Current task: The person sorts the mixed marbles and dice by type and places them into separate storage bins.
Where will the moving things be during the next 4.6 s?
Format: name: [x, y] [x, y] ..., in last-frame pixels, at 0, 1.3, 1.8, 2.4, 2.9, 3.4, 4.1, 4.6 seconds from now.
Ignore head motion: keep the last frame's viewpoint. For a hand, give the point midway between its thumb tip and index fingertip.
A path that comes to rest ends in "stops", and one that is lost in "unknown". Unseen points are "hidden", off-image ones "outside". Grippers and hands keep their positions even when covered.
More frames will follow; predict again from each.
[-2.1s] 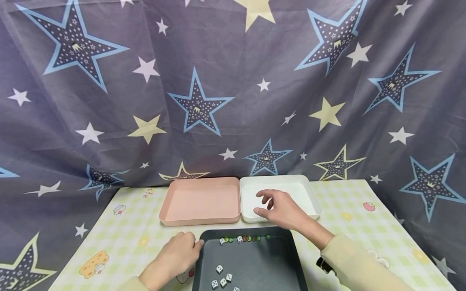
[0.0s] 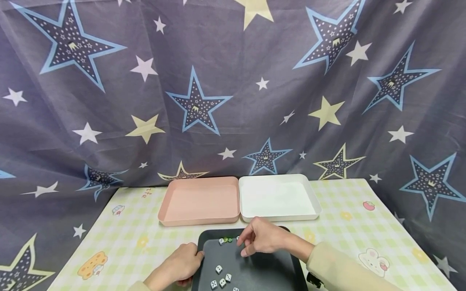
white die: [235, 289] [235, 289] [235, 289] [234, 280] stops
left hand: [196, 258] [195, 248] [196, 253] stops
right hand: [234, 249] [231, 266] [230, 272] [229, 277] stops

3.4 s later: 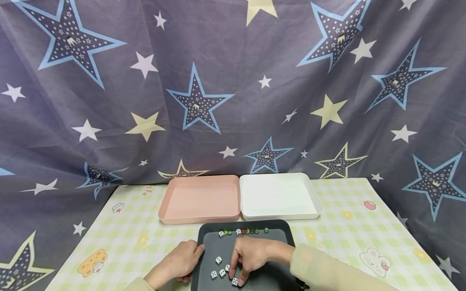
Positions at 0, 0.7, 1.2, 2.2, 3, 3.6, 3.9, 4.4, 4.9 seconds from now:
white die: [235, 282] [234, 283] [235, 280] [233, 254] [232, 236] [233, 224] [230, 219] [228, 212] [224, 208]
right hand: [230, 280] [230, 280] [230, 279] [229, 253] [228, 237] [228, 224] [227, 220] [223, 213] [219, 209]

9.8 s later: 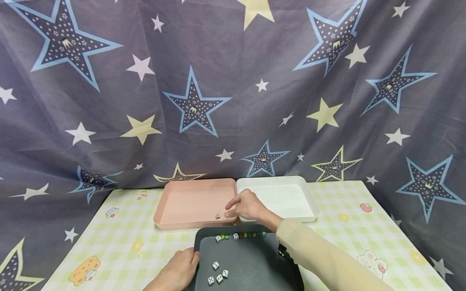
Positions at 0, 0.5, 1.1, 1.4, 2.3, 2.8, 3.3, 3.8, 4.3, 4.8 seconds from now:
right hand: [220, 212] [221, 217] [221, 225] [220, 228] [222, 237] stops

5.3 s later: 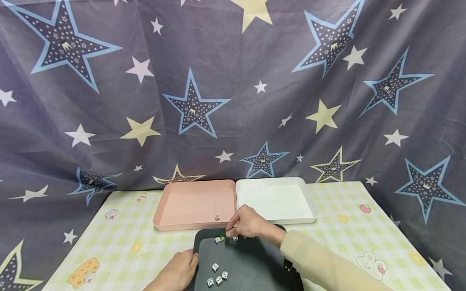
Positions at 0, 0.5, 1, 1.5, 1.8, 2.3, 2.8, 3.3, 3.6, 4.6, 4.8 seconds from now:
green glass marble: [227, 233] [233, 221] [239, 214] [245, 209] [248, 207] [252, 206] [252, 208] [254, 211] [254, 210] hidden hidden
right hand: [222, 233] [227, 222] [233, 214] [239, 209] [242, 207] [246, 205] [247, 207] [249, 210] [249, 208] [245, 205] [245, 206]

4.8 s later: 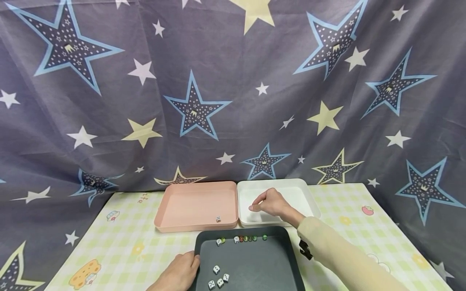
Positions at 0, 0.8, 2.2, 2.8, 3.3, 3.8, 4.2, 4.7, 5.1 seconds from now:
right hand: [245, 207] [245, 216] [255, 232] [257, 238] [258, 241] [258, 242] [257, 243] [255, 240] [253, 235]

